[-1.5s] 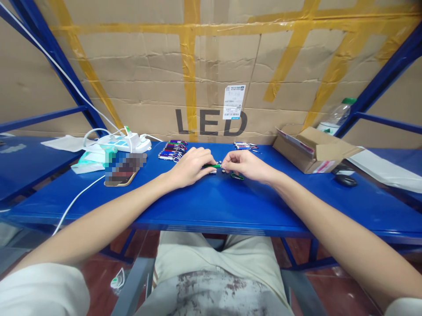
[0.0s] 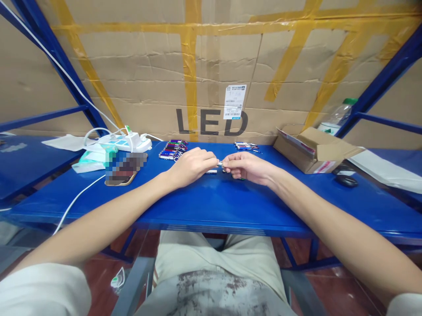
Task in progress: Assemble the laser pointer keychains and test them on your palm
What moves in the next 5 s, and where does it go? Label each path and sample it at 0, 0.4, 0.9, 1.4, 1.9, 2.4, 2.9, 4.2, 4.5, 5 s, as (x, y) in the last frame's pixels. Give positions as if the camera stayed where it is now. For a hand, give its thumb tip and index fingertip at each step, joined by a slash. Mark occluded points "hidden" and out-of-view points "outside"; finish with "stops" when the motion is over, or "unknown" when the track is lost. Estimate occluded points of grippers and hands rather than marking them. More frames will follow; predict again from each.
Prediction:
green laser pointer barrel: (216, 163) (217, 163) (213, 159) (209, 155) (205, 151) (210, 157) (205, 150) stops
left hand: (216, 164)/(214, 168) (215, 164)/(214, 167) (219, 158)/(219, 160) (205, 151)/(206, 158) (212, 152)/(210, 149) (216, 160)/(212, 156) (213, 153)/(210, 151) stops
right hand: (220, 166)/(227, 168) (221, 167)/(228, 167) (218, 161)/(223, 163) (222, 173)/(224, 175) (225, 175)/(228, 178) (232, 177)/(231, 177) (229, 177)/(227, 180) (212, 182)/(213, 186) (212, 184)/(215, 187) (215, 185)/(218, 187)

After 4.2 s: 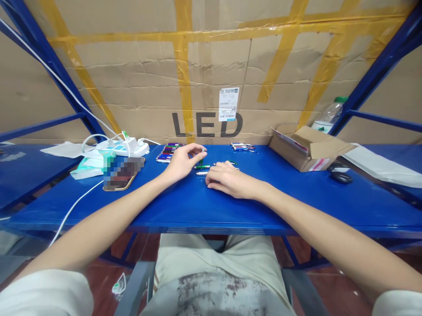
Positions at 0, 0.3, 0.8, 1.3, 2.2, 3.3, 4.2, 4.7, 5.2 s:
green laser pointer barrel: (200, 152) (200, 152) (200, 152) (200, 152) (200, 151) (201, 151) (201, 151) (207, 164) (209, 167)
left hand: (207, 154)/(206, 151) (208, 154)/(206, 152) (207, 153)/(206, 151) (208, 153)/(206, 152) (208, 153)/(207, 152) (207, 152)/(207, 150) (208, 153)/(208, 151) (215, 166)/(213, 162) (218, 171)/(218, 167)
right hand: (208, 184)/(210, 188) (209, 185)/(212, 188) (211, 186)/(215, 189) (213, 187)/(216, 188) (214, 186)/(218, 189) (214, 174)/(216, 180) (216, 183)/(218, 184) (223, 165)/(223, 165) (222, 164)/(220, 163)

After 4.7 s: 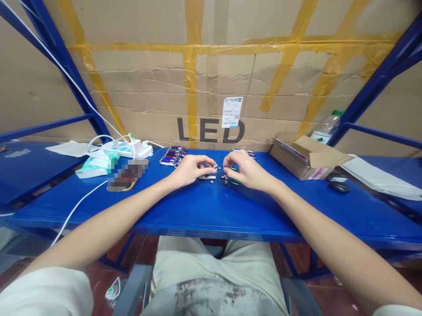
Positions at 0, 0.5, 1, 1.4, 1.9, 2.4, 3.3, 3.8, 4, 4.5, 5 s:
green laser pointer barrel: (210, 169) (212, 171) (212, 177) (213, 173) (213, 172) (214, 171) (217, 169) (215, 170) (215, 169) (214, 169) (213, 166)
right hand: (225, 170)/(226, 170) (225, 169)/(223, 168) (220, 166)/(223, 167) (222, 167)/(221, 166) (220, 168)/(220, 167) (219, 168)/(219, 168) (221, 166)/(221, 166) (218, 167)/(220, 167) (219, 167)/(220, 167) (218, 167)/(219, 166) (222, 163)/(221, 162)

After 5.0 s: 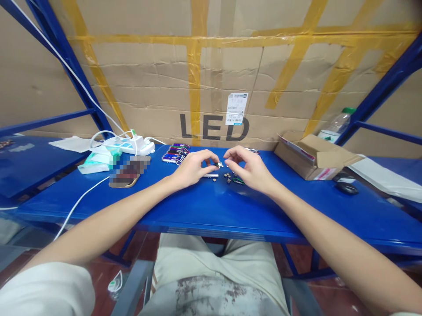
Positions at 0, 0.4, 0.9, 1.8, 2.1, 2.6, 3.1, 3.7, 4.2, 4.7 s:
green laser pointer barrel: (216, 164) (210, 152) (212, 154) (215, 159) (220, 165) (219, 164) (219, 164) (216, 157) (213, 158) (217, 161)
left hand: (219, 167)/(219, 164) (212, 157)/(209, 153) (214, 159)/(212, 155) (218, 164)/(215, 160) (222, 171)/(220, 166) (221, 169)/(219, 165) (221, 168)/(219, 165) (218, 162)/(218, 150) (218, 164)/(213, 155) (220, 167)/(218, 163)
right hand: (225, 161)/(225, 160) (219, 180)/(213, 180) (217, 182)/(214, 183) (226, 164)/(224, 164) (227, 162)/(224, 162) (225, 162)/(223, 163) (225, 162)/(222, 164) (227, 178)/(228, 179) (226, 178)/(226, 182) (229, 158)/(228, 160)

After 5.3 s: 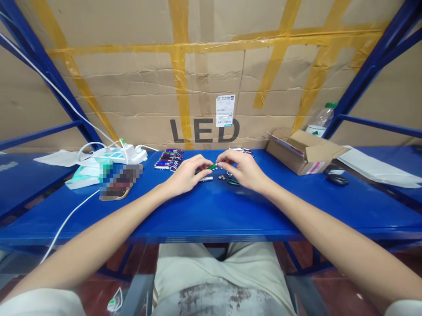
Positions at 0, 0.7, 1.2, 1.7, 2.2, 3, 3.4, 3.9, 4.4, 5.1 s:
right hand: (220, 163)/(219, 166) (215, 166)/(220, 164) (218, 166)/(220, 168) (215, 170)/(221, 172) (214, 171)/(223, 174) (219, 169)/(220, 172) (218, 170)/(221, 174) (216, 171)/(223, 174) (216, 172)/(224, 174) (234, 186)/(237, 187)

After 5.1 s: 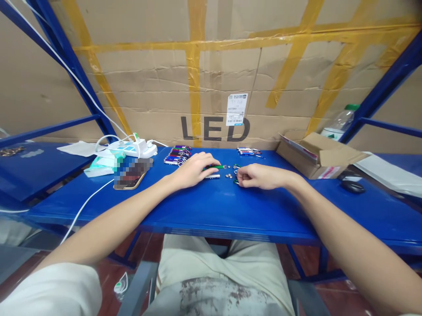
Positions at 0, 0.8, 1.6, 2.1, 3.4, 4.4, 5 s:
green laser pointer barrel: (218, 167) (222, 168) (222, 168) (222, 167) (214, 168) (220, 189) (215, 185)
green carabiner with end cap: (238, 179) (232, 168) (232, 167) (232, 166) (228, 165) (233, 191) (232, 189)
left hand: (219, 170)/(221, 168) (221, 171)/(225, 169) (221, 171)/(225, 170) (221, 169)/(225, 168) (218, 169)/(218, 168) (222, 191)/(219, 191) (216, 174)/(217, 175)
right hand: (240, 185)/(244, 186) (228, 169)/(228, 163) (230, 168)/(227, 166) (231, 167)/(226, 164) (231, 162)/(227, 163) (236, 193)/(247, 194) (233, 172)/(233, 173)

